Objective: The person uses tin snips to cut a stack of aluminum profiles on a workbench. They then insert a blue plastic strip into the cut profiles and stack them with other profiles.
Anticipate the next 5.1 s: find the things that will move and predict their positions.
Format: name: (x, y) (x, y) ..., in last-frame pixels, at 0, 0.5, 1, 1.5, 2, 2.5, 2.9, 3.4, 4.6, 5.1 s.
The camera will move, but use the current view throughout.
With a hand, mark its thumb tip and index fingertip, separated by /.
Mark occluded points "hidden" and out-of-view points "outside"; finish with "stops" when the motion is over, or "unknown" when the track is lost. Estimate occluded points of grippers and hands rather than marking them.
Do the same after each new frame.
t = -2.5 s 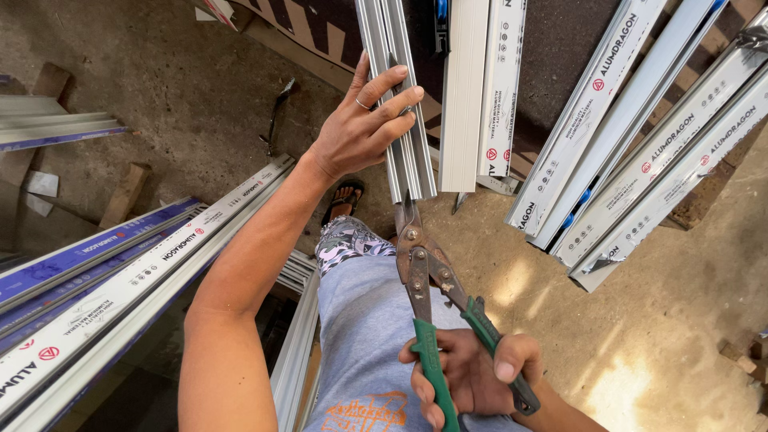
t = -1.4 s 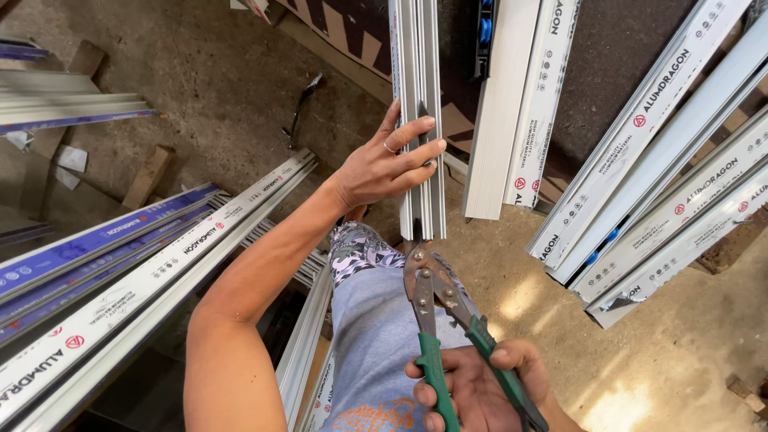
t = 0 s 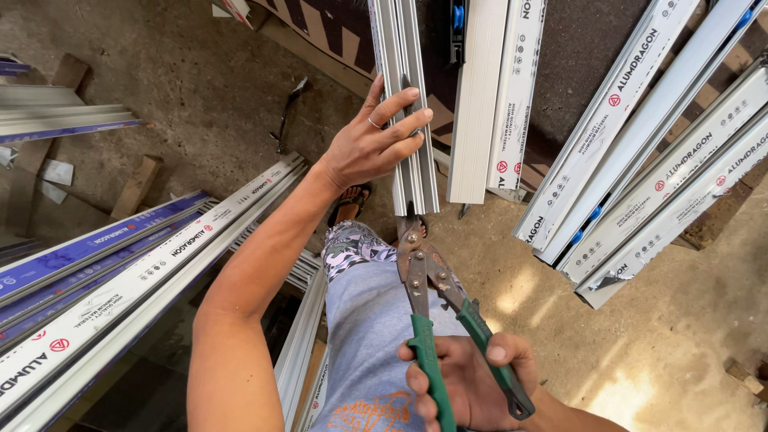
grooved silver aluminum profile: (402, 72) (401, 69) (405, 67) (409, 68) (408, 66) (408, 65) (415, 61) (413, 16) (409, 49) (406, 34)
green-handled tin snips: (439, 310) (436, 309) (444, 310) (440, 317) (450, 304) (444, 307) (506, 309) (585, 104) (592, 89) (592, 89)
black roller insert with blue wheels: (457, 22) (457, 22) (457, 22) (457, 22) (457, 22) (457, 22) (457, 22) (457, 22) (457, 22) (489, 13)
left hand: (420, 141)/(416, 137) (418, 136)/(416, 135) (421, 131)/(418, 128) (424, 131)/(422, 128) (425, 131)/(422, 129) (420, 120)/(422, 123) (422, 122)/(427, 119) (434, 137)/(440, 118) (406, 127)/(408, 122) (427, 82)/(431, 79)
right hand: (497, 354)/(407, 355) (491, 343)/(405, 360) (497, 372)/(429, 362) (500, 389)/(397, 365) (512, 356)/(420, 347) (501, 366)/(422, 349) (567, 389)/(453, 340) (585, 119)/(582, 124) (412, 212)/(425, 154) (466, 48)/(507, 7)

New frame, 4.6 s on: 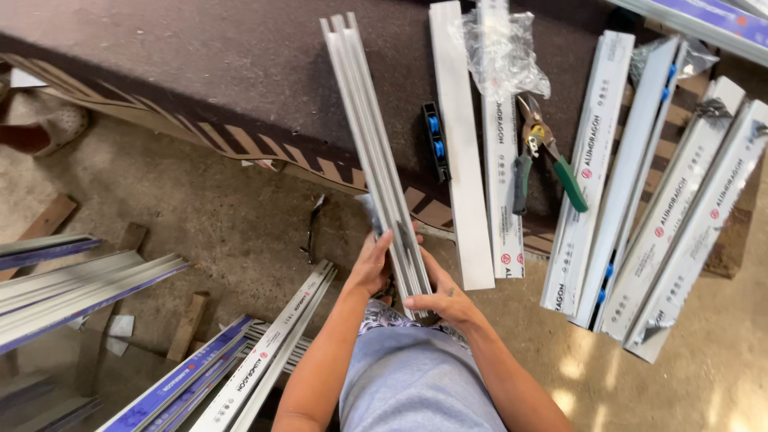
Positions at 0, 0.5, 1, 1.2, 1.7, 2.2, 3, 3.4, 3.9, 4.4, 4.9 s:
grooved silver aluminum profile: (378, 168) (369, 167) (362, 157) (381, 163) (399, 155) (396, 148) (399, 141) (401, 148) (411, 157) (416, 162) (404, 180)
black roller insert with blue wheels: (436, 142) (438, 124) (516, 252) (545, 305) (555, 326) (555, 339) (544, 322) (547, 319) (519, 291) (558, 287) (464, 270)
left hand: (390, 230)/(394, 220) (392, 200)/(399, 191) (371, 193)/(400, 172) (407, 194)/(431, 185) (439, 190)/(452, 190) (441, 189)/(443, 186) (443, 189)/(443, 185) (442, 188)/(444, 187) (446, 192)/(452, 193) (450, 195)/(452, 193) (439, 225)/(438, 215)
right hand: (408, 307)/(413, 247) (428, 152)/(452, 116) (504, 267)/(533, 231) (542, 324)/(581, 273) (573, 347)/(574, 324) (539, 343)/(556, 309) (529, 330)/(530, 302) (529, 325)/(536, 306) (510, 299)/(527, 293) (606, 372)/(669, 287) (562, 346)/(575, 290)

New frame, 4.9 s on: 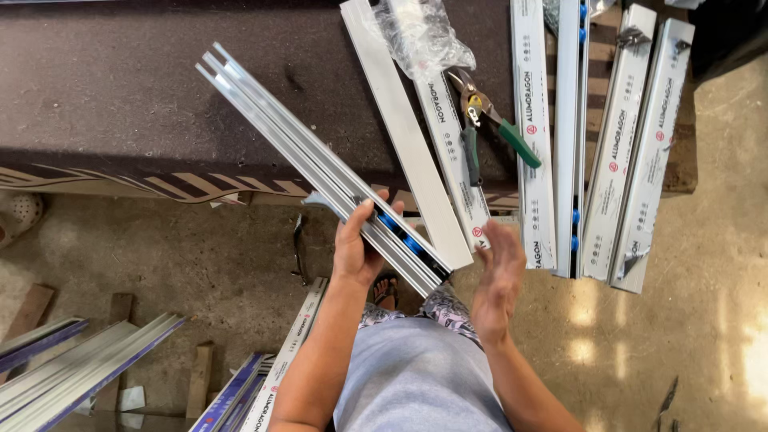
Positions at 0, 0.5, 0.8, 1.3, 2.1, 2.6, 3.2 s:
grooved silver aluminum profile: (324, 172) (249, 190) (199, 185) (137, 145) (145, 153) (132, 119) (124, 80)
black roller insert with blue wheels: (406, 240) (362, 238) (317, 205) (260, 151) (267, 154) (244, 126) (226, 86)
black roller insert with blue wheels: hidden hidden hidden hidden outside (283, 11) (337, 94)
left hand: (369, 205)/(372, 195) (317, 219)/(320, 203) (264, 191)/(269, 181) (210, 142)/(206, 142) (218, 144)/(212, 153) (182, 114)/(197, 114) (151, 69)/(185, 72)
right hand: (500, 285)/(506, 228) (422, 293)/(431, 235) (429, 252)/(424, 224) (298, 30)/(292, 24) outside (315, 26)/outside (372, 110)/(388, 81)

